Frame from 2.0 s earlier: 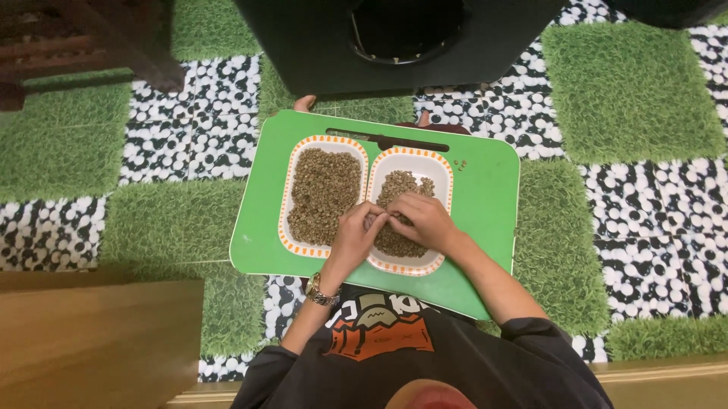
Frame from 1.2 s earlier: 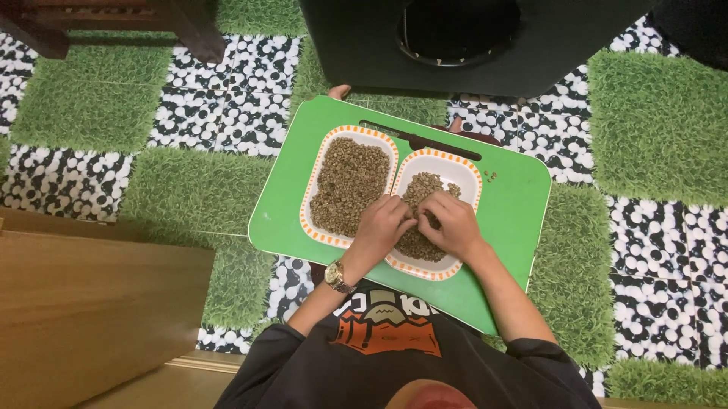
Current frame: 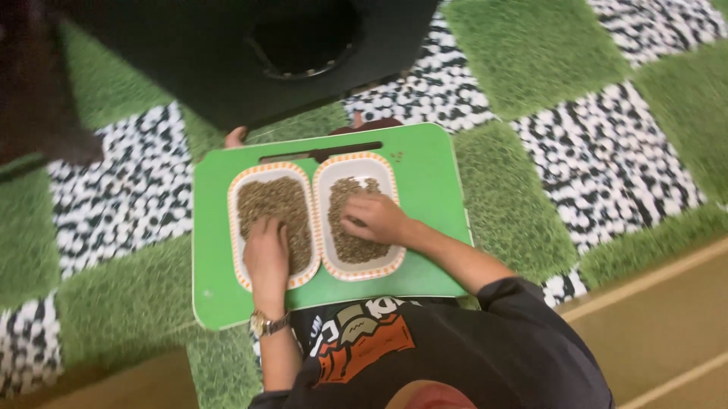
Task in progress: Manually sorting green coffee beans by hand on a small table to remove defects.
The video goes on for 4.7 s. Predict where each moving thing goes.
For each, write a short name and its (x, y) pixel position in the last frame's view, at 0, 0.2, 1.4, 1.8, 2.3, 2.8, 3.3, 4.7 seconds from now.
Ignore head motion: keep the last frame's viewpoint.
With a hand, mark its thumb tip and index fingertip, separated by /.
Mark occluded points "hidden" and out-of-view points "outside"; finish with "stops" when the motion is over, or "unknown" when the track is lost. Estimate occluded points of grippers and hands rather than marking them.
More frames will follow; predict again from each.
left hand: (287, 229)/(284, 223) (290, 229)/(282, 219) (304, 230)/(302, 224) (342, 231)/(338, 224) (341, 230)/(338, 226) (341, 227)/(342, 226) (342, 231)/(342, 229) (338, 227)/(337, 222)

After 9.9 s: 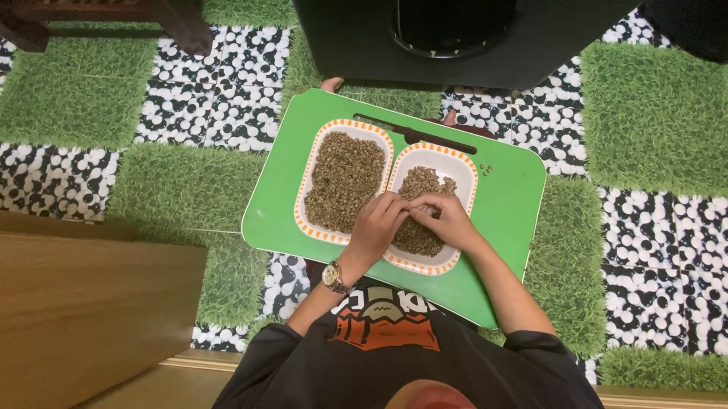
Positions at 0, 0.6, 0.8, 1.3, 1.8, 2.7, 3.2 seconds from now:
left hand: (409, 210)/(409, 208) (350, 189)/(342, 174) (349, 189)/(344, 179) (348, 190)/(342, 183) (347, 190)/(346, 188) (345, 187)/(349, 186) (404, 209)/(410, 207)

